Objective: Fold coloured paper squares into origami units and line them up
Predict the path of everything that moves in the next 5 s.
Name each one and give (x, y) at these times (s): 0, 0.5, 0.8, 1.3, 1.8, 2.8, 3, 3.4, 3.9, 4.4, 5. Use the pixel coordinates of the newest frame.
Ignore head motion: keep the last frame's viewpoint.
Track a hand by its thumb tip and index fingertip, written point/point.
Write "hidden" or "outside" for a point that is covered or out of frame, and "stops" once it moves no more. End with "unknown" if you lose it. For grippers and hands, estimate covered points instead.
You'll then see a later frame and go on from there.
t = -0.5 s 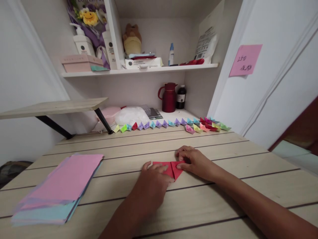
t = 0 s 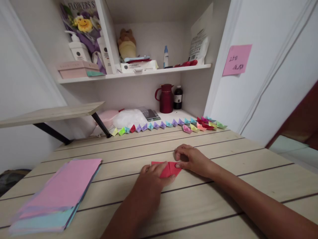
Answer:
red folded origami paper: (168, 169) (170, 170) (168, 170) (170, 172) (170, 177) (176, 190) (184, 195) (186, 195) (181, 181) (182, 172) (169, 150)
left hand: (157, 192)/(178, 178) (159, 191)/(178, 180) (160, 193)/(178, 180) (166, 180)/(169, 180) (161, 180)/(164, 180) (169, 187)/(164, 173) (172, 190)/(165, 174) (172, 193)/(170, 182) (171, 178)/(170, 182) (165, 171)/(163, 177) (144, 160)/(147, 162)
right hand: (178, 164)/(179, 161) (177, 159)/(174, 154) (177, 165)/(173, 157) (173, 168)/(173, 170) (173, 173)/(173, 174) (179, 185)/(171, 171) (180, 187)/(179, 177) (181, 186)/(174, 177) (175, 173)/(177, 174) (177, 163)/(178, 164) (177, 153)/(179, 156)

